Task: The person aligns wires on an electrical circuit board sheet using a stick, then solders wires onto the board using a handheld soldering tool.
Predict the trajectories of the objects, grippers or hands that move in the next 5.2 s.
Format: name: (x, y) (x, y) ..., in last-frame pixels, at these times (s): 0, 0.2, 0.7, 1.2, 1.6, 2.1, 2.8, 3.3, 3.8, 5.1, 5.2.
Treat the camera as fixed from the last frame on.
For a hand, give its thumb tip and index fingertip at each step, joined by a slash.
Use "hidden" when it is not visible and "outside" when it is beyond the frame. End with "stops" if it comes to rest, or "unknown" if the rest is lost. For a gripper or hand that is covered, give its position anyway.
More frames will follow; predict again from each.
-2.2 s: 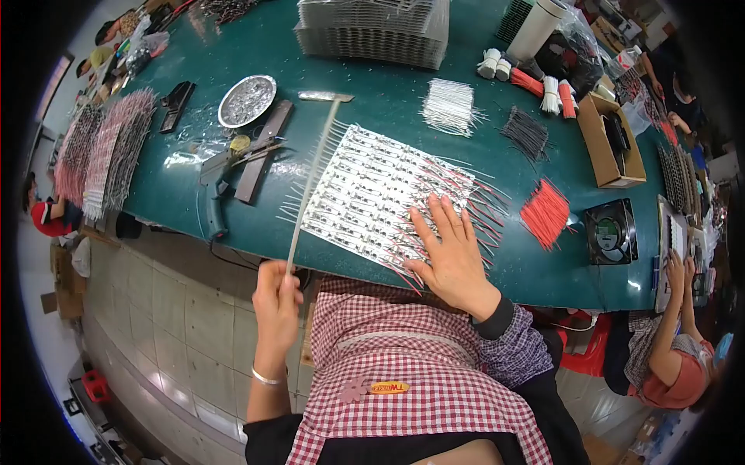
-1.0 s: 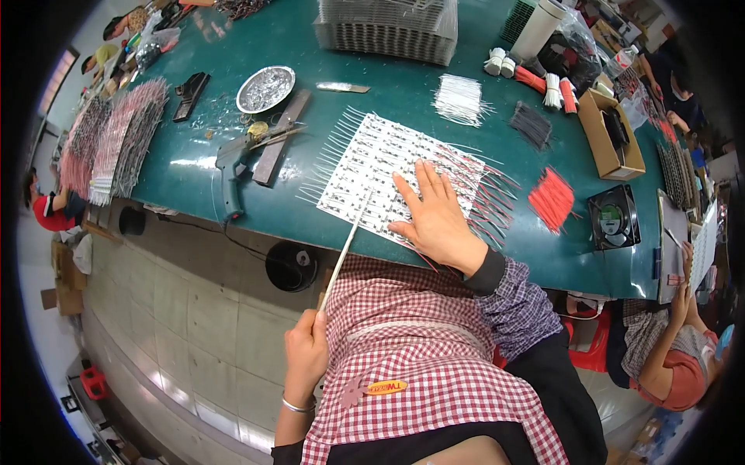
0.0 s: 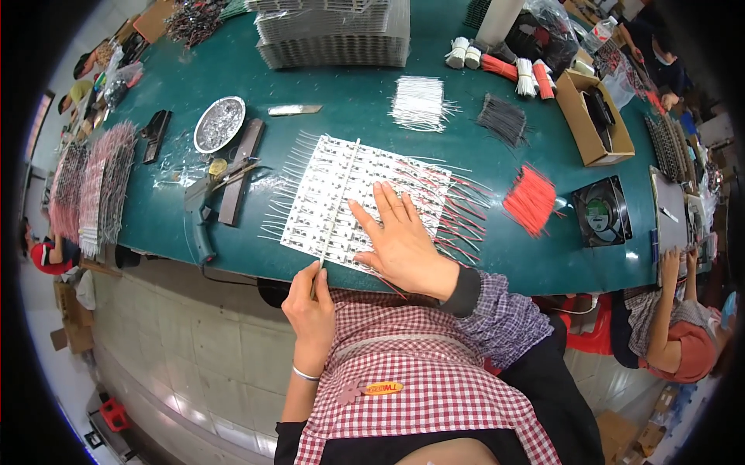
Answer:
long thin pale stick: (340, 202) (338, 204) (339, 208) (348, 209) (351, 208) (355, 205) (356, 208) (362, 214) (362, 214) (376, 265) (379, 272)
left hand: (319, 271)/(316, 265) (319, 273)/(314, 265) (322, 280)/(316, 270) (339, 271)/(327, 272) (338, 268)/(333, 255) (333, 274)/(338, 239) (324, 273)/(339, 240) (323, 278)/(343, 239) (324, 288)/(346, 239) (333, 324)/(349, 286) (327, 332)/(346, 295)
right hand: (359, 254)/(355, 199) (389, 187)/(376, 156) (383, 170)/(358, 150) (384, 170)/(364, 149) (383, 170)/(366, 153) (387, 174)/(371, 161) (401, 172)/(369, 170) (411, 188)/(379, 180) (413, 188)/(378, 181) (396, 230)/(390, 200) (401, 220)/(392, 194)

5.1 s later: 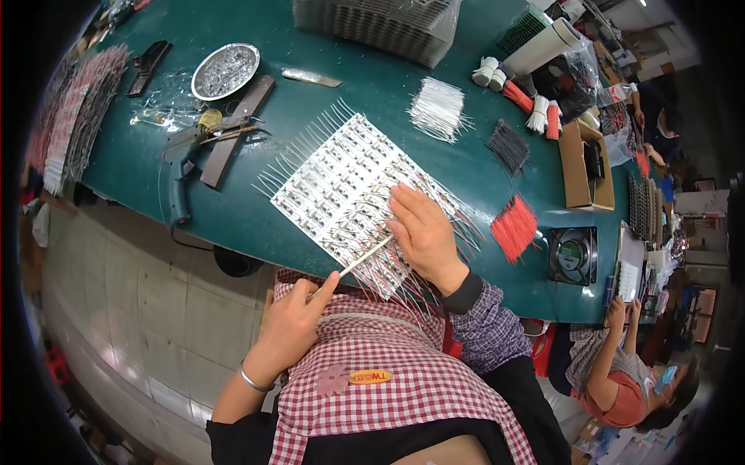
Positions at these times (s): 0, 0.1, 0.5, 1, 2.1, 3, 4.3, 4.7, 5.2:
long thin pale stick: (364, 257) (366, 264) (352, 308) (296, 267) (326, 142) (325, 140) (316, 158) stops
dark green soldering gun: (180, 152) (180, 152) (180, 152) (180, 152) (180, 152) (180, 152) (168, 164) (144, 175) hidden
left hand: (311, 309)/(336, 274) (303, 316)/(331, 283) (272, 353)/(304, 328) (250, 341)/(258, 313) (283, 207)/(298, 174) (283, 213)/(294, 182) (167, 203)/(156, 185) (161, 215)/(157, 188) (73, 244)/(67, 229)
right hand: (390, 226)/(392, 196) (401, 218)/(400, 192) (386, 221)/(388, 190) (387, 202)/(398, 174) (372, 289)/(359, 254) (353, 281)/(347, 250) (431, 130)/(434, 117) (441, 127)/(437, 119) (438, 123)/(437, 116)

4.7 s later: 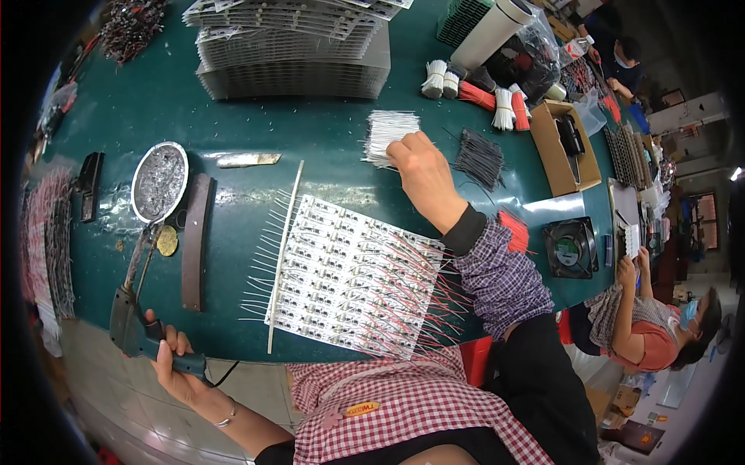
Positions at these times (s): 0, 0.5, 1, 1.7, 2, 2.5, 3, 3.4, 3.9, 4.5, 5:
dark green soldering gun: (132, 320) hidden hidden (185, 328) (223, 318) (286, 302) (299, 296) (301, 296) (290, 303) (286, 313) (296, 314)
small bunch of white wires: hidden hidden hidden hidden (367, 210) (362, 222) (362, 220) (361, 220) (363, 219) (361, 233) (358, 232)
left hand: (163, 345)/(147, 317) (102, 398)/(90, 384) unknown
right hand: (398, 162)/(392, 155) (394, 159)/(391, 153) (398, 151)/(394, 147) (380, 202)/(378, 198) (388, 215)/(374, 206) (386, 235)/(372, 221) (385, 237)/(373, 220) (385, 237)/(372, 219) (383, 235)/(372, 220) (383, 248)/(369, 230) (381, 249)/(369, 232)

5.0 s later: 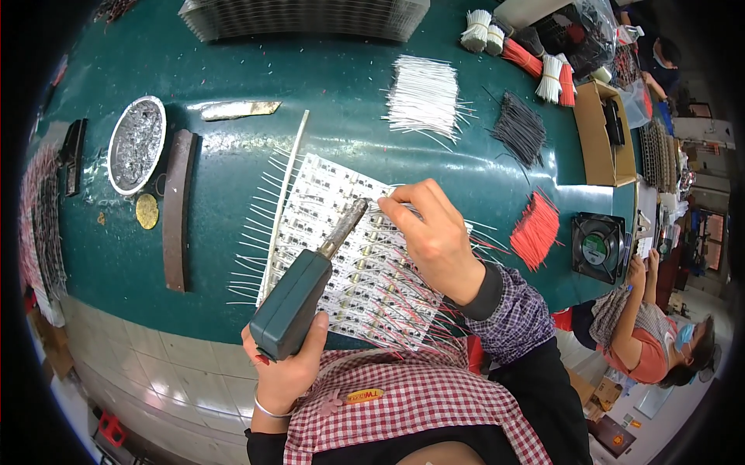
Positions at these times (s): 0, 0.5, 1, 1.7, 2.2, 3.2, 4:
dark green soldering gun: (294, 299) (283, 307) (279, 311) (293, 312) (276, 319) (294, 326) (276, 336)
small bunch of white wires: (375, 201) (378, 200) (372, 216) (370, 215) (372, 215) (366, 227) (365, 239)
left hand: (321, 320)/(302, 298) (317, 321)/(302, 311) (310, 330)/(284, 300) (318, 327)/(303, 314) (307, 334)/(286, 313) (315, 339)/(302, 329) (307, 347)/(286, 329)
right hand: (401, 223)/(388, 202) (400, 222)/(389, 201) (399, 238)/(384, 216) (400, 235)/(382, 216) (400, 235)/(384, 216) (398, 243)/(378, 228) (395, 255)/(377, 241)

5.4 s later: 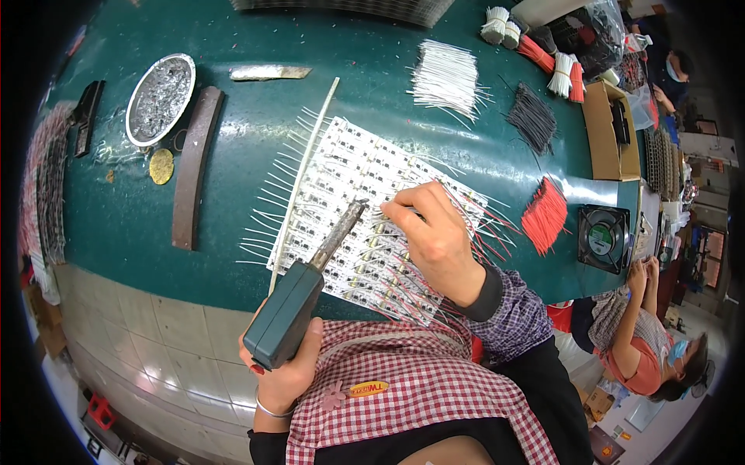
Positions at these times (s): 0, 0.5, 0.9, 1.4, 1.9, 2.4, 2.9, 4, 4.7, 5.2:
dark green soldering gun: (287, 309) (287, 318) (294, 317) (284, 323) (284, 326) (290, 326) (271, 337) (291, 336) (278, 346) (292, 335)
small bunch of white wires: (380, 207) (375, 219) (374, 218) (376, 219) (369, 232) (367, 231) (370, 230) (363, 243) stops
left hand: (316, 321)/(298, 303) (313, 327)/(299, 314) (315, 330)/(306, 322) (314, 335)/(297, 318) (310, 336)/(295, 320) (311, 340)/(300, 329) (306, 347)/(291, 337) (311, 350)/(300, 339) (307, 352)/(296, 345) (313, 347)/(303, 339)
right hand: (405, 226)/(392, 206) (401, 239)/(387, 220) (402, 237)/(387, 220) (402, 238)/(387, 218) (397, 248)/(382, 230) (397, 248)/(381, 232) (398, 247)/(381, 231) (397, 256)/(374, 244) stops

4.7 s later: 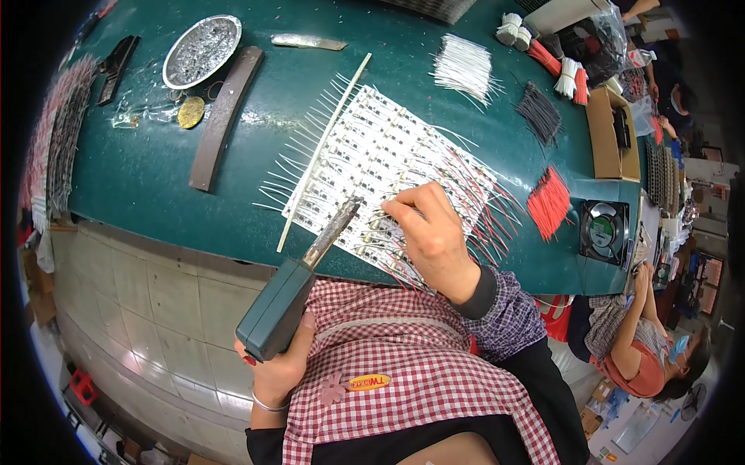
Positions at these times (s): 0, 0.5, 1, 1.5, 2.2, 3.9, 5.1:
dark green soldering gun: (279, 305) (295, 293) (216, 284) (138, 264) (271, 311) (292, 307) (270, 320)
small bunch of white wires: (381, 206) (381, 204) (379, 203) (384, 204) (372, 217) (370, 216) (369, 224)
left hand: (309, 314)/(299, 305) (316, 309)/(307, 298) (250, 298)/(226, 279) (183, 261)/(158, 247) (302, 328)/(284, 303) (307, 321)/(300, 311) (300, 328)/(285, 311)
right hand: (410, 223)/(390, 205) (409, 221)/(391, 205) (408, 221)/(389, 203) (410, 220)/(392, 205) (397, 226)/(383, 218) (394, 232)/(381, 217) (397, 238)/(382, 225)

